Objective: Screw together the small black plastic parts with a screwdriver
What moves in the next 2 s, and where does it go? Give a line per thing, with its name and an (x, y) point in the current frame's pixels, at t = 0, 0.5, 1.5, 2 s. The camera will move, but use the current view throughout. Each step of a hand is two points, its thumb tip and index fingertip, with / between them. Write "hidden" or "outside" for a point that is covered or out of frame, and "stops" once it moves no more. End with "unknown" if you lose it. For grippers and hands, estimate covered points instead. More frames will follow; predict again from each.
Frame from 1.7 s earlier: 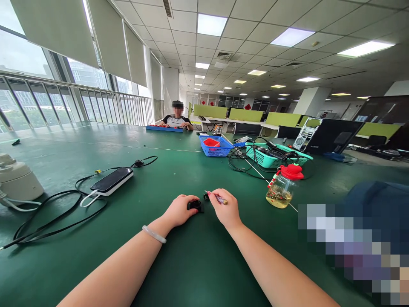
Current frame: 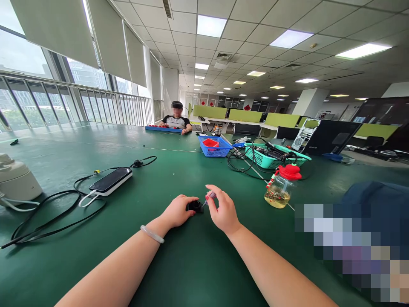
small screwdriver with clear handle: (208, 199) (201, 205) (212, 195) (230, 190)
left hand: (194, 213)/(199, 199) (195, 212)/(198, 208) (194, 207)/(203, 198) (184, 202)/(193, 197)
right hand: (209, 197)/(205, 187) (201, 206)/(192, 201) (215, 190)/(215, 183) (237, 184)/(241, 185)

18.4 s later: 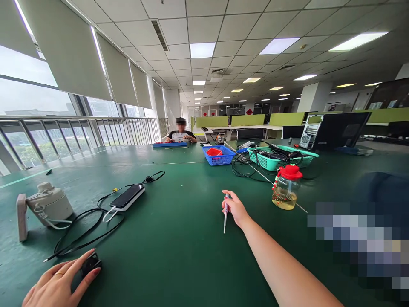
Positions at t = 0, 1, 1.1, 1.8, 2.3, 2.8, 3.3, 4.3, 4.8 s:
small screwdriver with clear handle: (226, 213) (225, 213) (225, 213) (231, 212) (233, 210) (227, 209) (213, 222) (210, 226) (209, 227)
black plastic housing block: hidden hidden (101, 263) (204, 212) (201, 212) stops
right hand: (223, 198)/(222, 192) (222, 198)/(221, 193) (222, 197)/(221, 193) (224, 193)/(221, 194) (225, 192)/(226, 196) (229, 192)/(230, 196) (206, 226)/(212, 232) (206, 227)/(210, 231) (207, 231)/(210, 233)

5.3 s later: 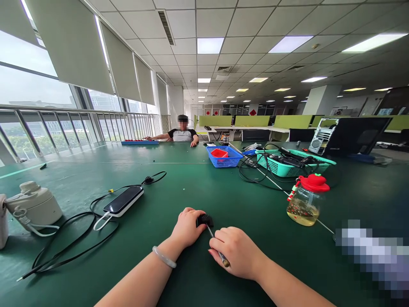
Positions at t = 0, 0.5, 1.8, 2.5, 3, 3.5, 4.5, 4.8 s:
right hand: (214, 249)/(218, 253) (214, 248)/(218, 252) (216, 245)/(213, 243) (215, 244)/(216, 247) (217, 245)/(213, 242) (216, 236)/(214, 234) (219, 239)/(211, 238) (222, 241)/(211, 239)

